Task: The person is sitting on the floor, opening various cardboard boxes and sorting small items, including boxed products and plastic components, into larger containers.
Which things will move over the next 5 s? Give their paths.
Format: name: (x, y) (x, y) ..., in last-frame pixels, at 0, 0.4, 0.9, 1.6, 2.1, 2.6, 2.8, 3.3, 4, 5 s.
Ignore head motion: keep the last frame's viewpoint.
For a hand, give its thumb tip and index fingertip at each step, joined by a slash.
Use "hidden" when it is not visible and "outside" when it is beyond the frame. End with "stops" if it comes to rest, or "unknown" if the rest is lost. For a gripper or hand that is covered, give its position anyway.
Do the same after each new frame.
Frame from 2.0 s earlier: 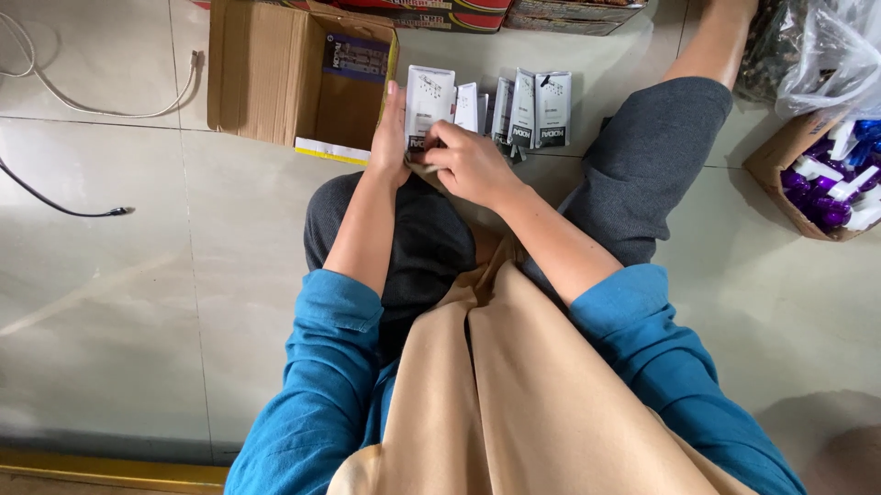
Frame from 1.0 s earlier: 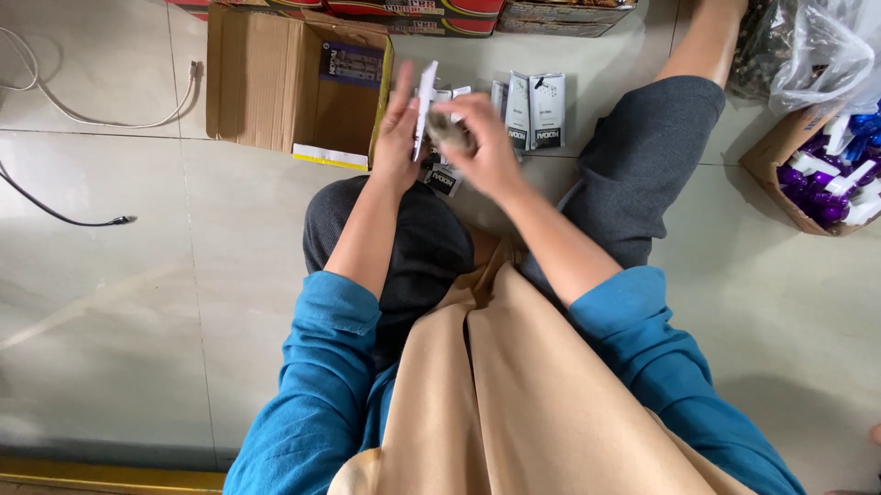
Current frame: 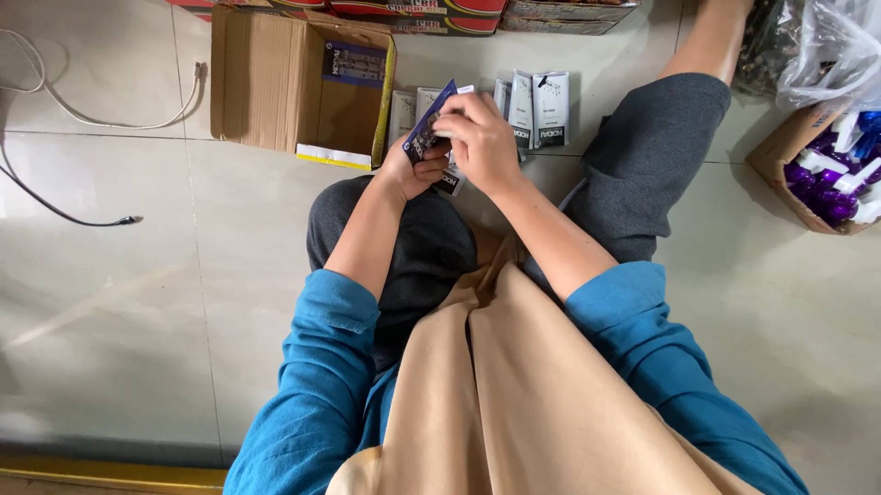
white and purple MODAI packet: (429, 121) (437, 126) (449, 148) (438, 124) (403, 99) (400, 101) (399, 101) (410, 115) (416, 120) (359, 73)
beige wiping cloth: (452, 135) (480, 92) (468, 108) (461, 108) (449, 124) (440, 139) (435, 145) (446, 138) (436, 153) (482, 137)
left hand: (440, 132)/(436, 141) (440, 131)/(442, 135) (454, 133)/(467, 134) (428, 109)/(441, 112) (389, 94)/(406, 89) (385, 97)/(398, 88) (386, 97)/(398, 89) (401, 107)/(402, 71) (408, 111)/(428, 92) (339, 93)/(358, 67)
right hand: (455, 118)/(438, 124) (487, 92)/(474, 83) (478, 105)/(458, 100) (469, 115)/(450, 100) (450, 129)/(435, 126) (448, 134)/(429, 140) (447, 134)/(429, 136) (442, 139)/(427, 136) (434, 150)/(421, 158) (478, 106)/(474, 95)

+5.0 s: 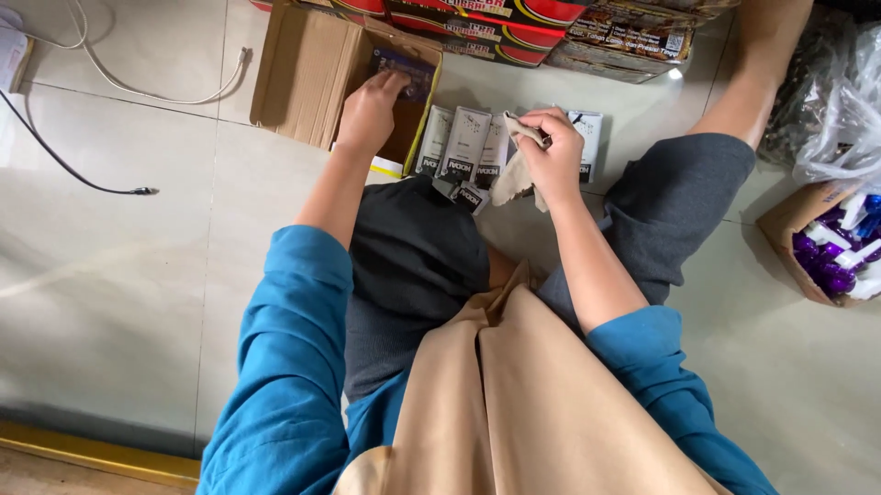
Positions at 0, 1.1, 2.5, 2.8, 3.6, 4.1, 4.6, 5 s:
white and purple MODAI packet: (403, 85) (394, 107) stops
white and purple MODAI packet: (464, 143) (464, 143) (464, 143) (465, 146) (484, 127) (492, 110) (515, 109) (509, 116)
beige wiping cloth: (518, 165) (508, 166) (541, 153) (546, 152) (544, 164) (557, 122) (504, 141) (541, 169)
left hand: (381, 101)/(404, 79) (401, 135)/(394, 108) (459, 145)/(443, 106) (454, 143)/(443, 129) (470, 154)/(467, 108) (475, 142)/(473, 119) (477, 149)/(485, 125) (470, 138)/(469, 136)
right hand: (519, 135)/(516, 124) (509, 137)/(504, 125) (553, 135)/(578, 113) (557, 130)/(579, 118) (551, 119)/(559, 115) (552, 113)/(561, 107) (503, 141)/(496, 134) (548, 137)/(544, 96)

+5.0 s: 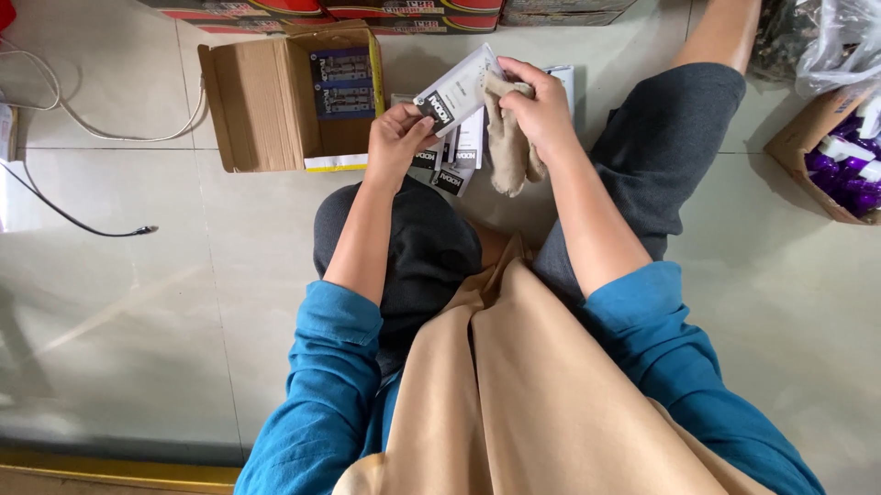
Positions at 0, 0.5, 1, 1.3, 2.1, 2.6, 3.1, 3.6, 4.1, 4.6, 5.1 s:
white and purple MODAI packet: (458, 91) (456, 84) (459, 80) (456, 86) (458, 93) (442, 81) (431, 67) (455, 88) (450, 128) (444, 113) (454, 96)
beige wiping cloth: (508, 138) (505, 88) (496, 105) (478, 96) (480, 101) (454, 116) (444, 134) (506, 137) (503, 133) (502, 88) (441, 124)
left hand: (431, 119)/(429, 118) (431, 121)/(423, 127) (436, 125)/(431, 131) (435, 123)/(425, 130) (438, 138)/(426, 139) (426, 129)/(412, 128) (416, 119)/(404, 121) (425, 120)/(423, 112) (388, 107)/(411, 101) (414, 114)/(410, 96) (431, 120)/(430, 113)
right hand: (508, 103)/(496, 60) (502, 85)/(508, 68) (461, 109)/(443, 110) (471, 94)/(456, 94) (457, 101)/(442, 99) (461, 115)/(445, 111) (448, 129)/(435, 132) (490, 86)/(488, 69) (488, 115)/(477, 117) (504, 99)/(485, 79) (448, 119)/(431, 112)

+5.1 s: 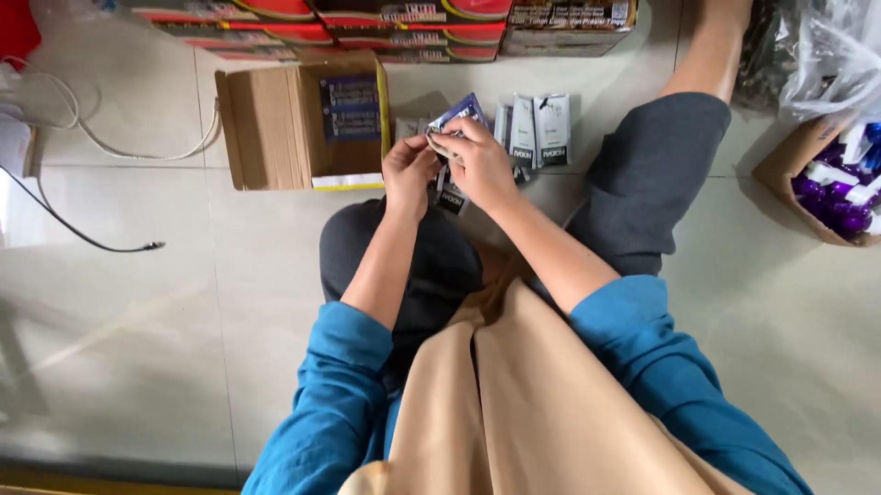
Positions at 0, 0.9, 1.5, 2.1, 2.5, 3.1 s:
beige wiping cloth: (443, 146) (474, 128) (512, 102) (522, 124) (504, 98) (502, 140)
left hand: (433, 142)/(432, 136) (417, 137)/(417, 113) (424, 136)/(429, 114) (428, 145)/(441, 122) (427, 138)/(435, 116) (414, 134)/(417, 112)
right hand: (450, 141)/(434, 134) (474, 135)/(455, 134) (515, 95)/(499, 97) (483, 116)/(464, 123) (503, 103)/(498, 91) (493, 118)/(487, 109)

